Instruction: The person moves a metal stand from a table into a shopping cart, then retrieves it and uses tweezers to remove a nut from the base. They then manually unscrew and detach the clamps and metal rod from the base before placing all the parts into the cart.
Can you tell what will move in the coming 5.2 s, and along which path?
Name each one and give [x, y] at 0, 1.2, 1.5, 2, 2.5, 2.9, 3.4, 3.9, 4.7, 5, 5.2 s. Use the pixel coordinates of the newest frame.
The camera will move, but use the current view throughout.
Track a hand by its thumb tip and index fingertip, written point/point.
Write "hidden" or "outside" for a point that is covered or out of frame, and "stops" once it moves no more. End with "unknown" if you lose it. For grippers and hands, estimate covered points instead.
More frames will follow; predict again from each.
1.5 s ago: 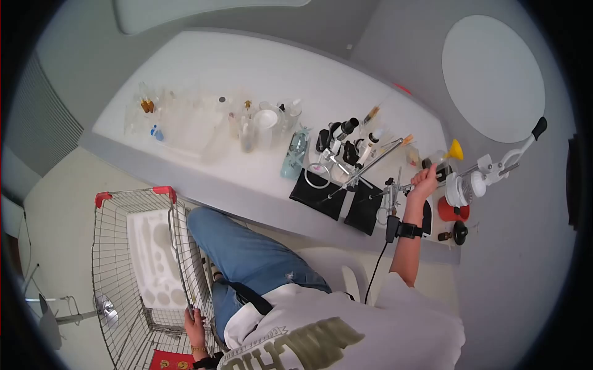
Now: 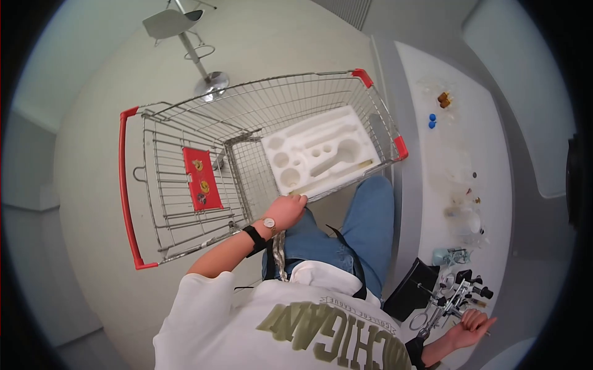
metal lab stand with black base, ring and clamp: [434, 314] [394, 250] [400, 252] [395, 247] [304, 171] [242, 138] [238, 138] [241, 139] [244, 136] stops
left hand: [303, 210]/[299, 204] [334, 222]/[340, 212] [404, 271]/[418, 249] [408, 241]/[404, 234] [286, 133]/[286, 153] [219, 106]/[222, 123] [212, 114]/[218, 125] [220, 121]/[225, 130] [223, 120]/[228, 128] [229, 118]/[234, 126] [229, 117]/[233, 124]
right hand: [494, 319]/[474, 330] [448, 261]/[430, 272] [448, 253]/[425, 259] [424, 257]/[423, 234] [418, 232]/[430, 224] [393, 237]/[418, 223] [395, 241]/[418, 223] [395, 244]/[418, 222] stops

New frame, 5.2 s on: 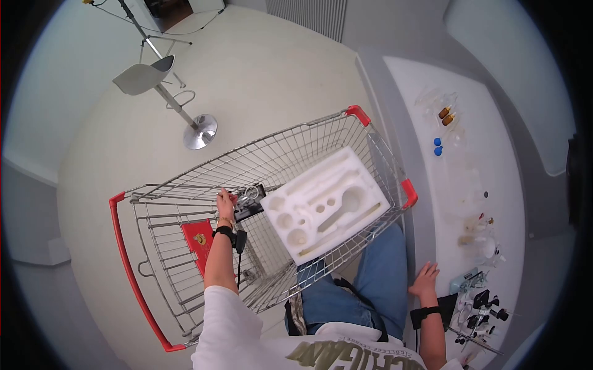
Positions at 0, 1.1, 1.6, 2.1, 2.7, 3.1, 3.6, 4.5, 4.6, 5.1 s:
left hand: [221, 188]/[228, 193] [296, 286]/[291, 279] [305, 302]/[302, 286] [300, 303]/[300, 285] [296, 298]/[294, 291] [296, 298]/[294, 291] [295, 298]/[293, 290] [295, 298]/[293, 291] [295, 298]/[293, 291] [294, 296]/[292, 286]
right hand: [408, 290]/[429, 264] [426, 263]/[442, 255] [431, 265]/[444, 258] unknown

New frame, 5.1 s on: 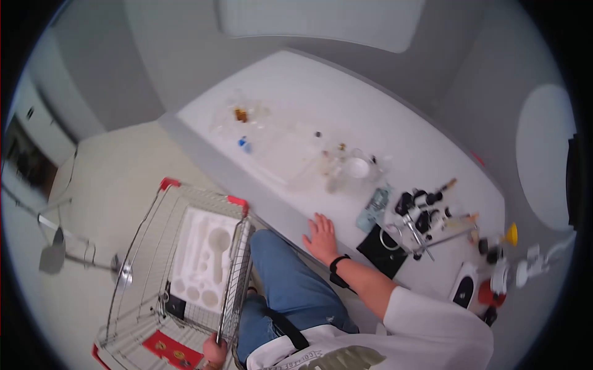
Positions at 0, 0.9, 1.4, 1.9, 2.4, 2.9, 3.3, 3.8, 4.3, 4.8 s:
metal lab stand with black base, ring and clamp: [406, 248] [406, 248] [406, 248] [406, 248] [403, 254] [420, 273] [439, 278] [438, 281] [423, 269] [419, 267]
left hand: [224, 340]/[218, 335] [223, 339]/[219, 335] [224, 337]/[219, 334] [220, 342]/[216, 338] [223, 339]/[220, 338] [222, 338]/[220, 337] [221, 339]/[220, 337] [223, 339]/[220, 335] [222, 341]/[218, 337] [167, 321]/[170, 323]
right hand: [306, 235]/[313, 220] [308, 235]/[315, 220] [390, 257]/[394, 252] [460, 225]/[456, 222] [465, 232]/[453, 238] [485, 250]/[474, 256] [501, 263]/[492, 267] [501, 261]/[508, 260] [429, 212]/[432, 209] [424, 202]/[425, 206]

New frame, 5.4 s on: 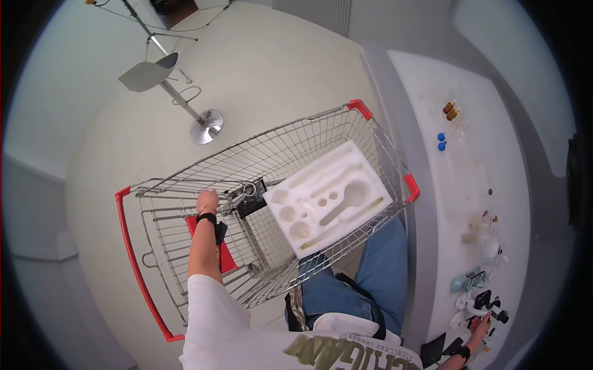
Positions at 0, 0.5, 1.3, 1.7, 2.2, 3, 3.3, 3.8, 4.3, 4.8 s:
metal lab stand with black base, ring and clamp: [243, 196] [242, 198] [237, 207] [244, 215] [242, 208] [241, 208] [241, 210] [241, 210] [230, 210] [307, 258]
left hand: [214, 189]/[210, 195] [215, 198]/[220, 203] [210, 195]/[208, 207] [218, 203]/[214, 210] [223, 200]/[217, 203] [209, 194]/[208, 195] [211, 199]/[210, 199] [216, 199]/[212, 200] [205, 204]/[198, 207] outside
right hand: [492, 310]/[484, 315] [491, 311]/[484, 314] [490, 310]/[483, 313] [490, 310]/[483, 313] [491, 310]/[484, 313] [490, 310]/[482, 313] [491, 310]/[482, 313] [490, 310]/[481, 314] [488, 292]/[494, 288] [418, 249]/[399, 230]

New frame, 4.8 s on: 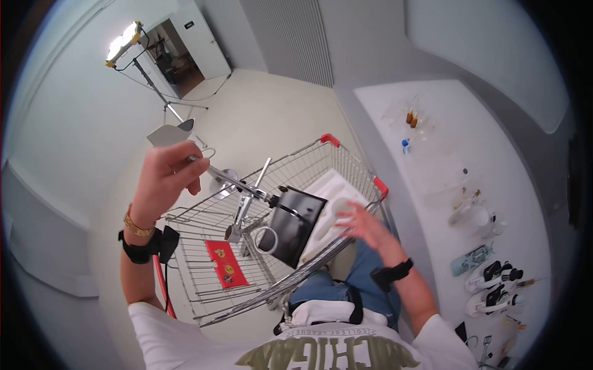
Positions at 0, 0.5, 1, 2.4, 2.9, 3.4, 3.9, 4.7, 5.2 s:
metal lab stand with black base, ring and clamp: [264, 203] [364, 205] [364, 200] [426, 246] [428, 238] [397, 240] [382, 241] [362, 246] [359, 245]
left hand: [205, 162]/[200, 169] [271, 147]/[296, 152] [330, 243]/[340, 228] [385, 248]/[388, 241] [417, 254]/[427, 233] [393, 255]/[406, 255] [377, 255]/[388, 250] [363, 258]/[371, 252] [358, 257]/[367, 252]
right hand: [358, 207]/[347, 202] [381, 252]/[367, 233] [381, 247]/[375, 228] [441, 240]/[438, 252] [445, 231]/[442, 245] [419, 236]/[407, 252] [399, 251]/[392, 263] [372, 270]/[379, 262] [369, 273]/[380, 263]

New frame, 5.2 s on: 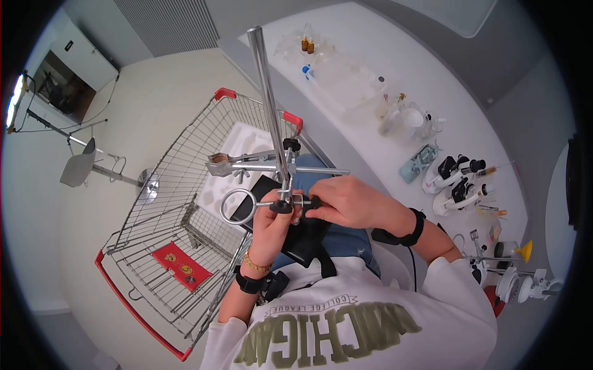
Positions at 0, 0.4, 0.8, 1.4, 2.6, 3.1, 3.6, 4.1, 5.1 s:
metal lab stand with black base, ring and clamp: [285, 190] [302, 192] [304, 195] [299, 193] [302, 211] [304, 197] [296, 190] [300, 193] [283, 188]
left hand: [290, 204]/[299, 195] [299, 207]/[304, 196] [303, 211]/[306, 199] [307, 217]/[301, 196] [301, 225]/[305, 219] [306, 210]/[310, 200] [262, 198]/[254, 187] [263, 184]/[279, 181] [245, 191]/[264, 182]
right hand: [311, 218]/[319, 201] [347, 190]/[329, 160] [318, 221]/[306, 147] [305, 222]/[304, 162] [315, 175]/[322, 186] [369, 142]/[338, 152] [412, 202]/[370, 206] [419, 221]/[370, 219] [281, 220]/[285, 151]

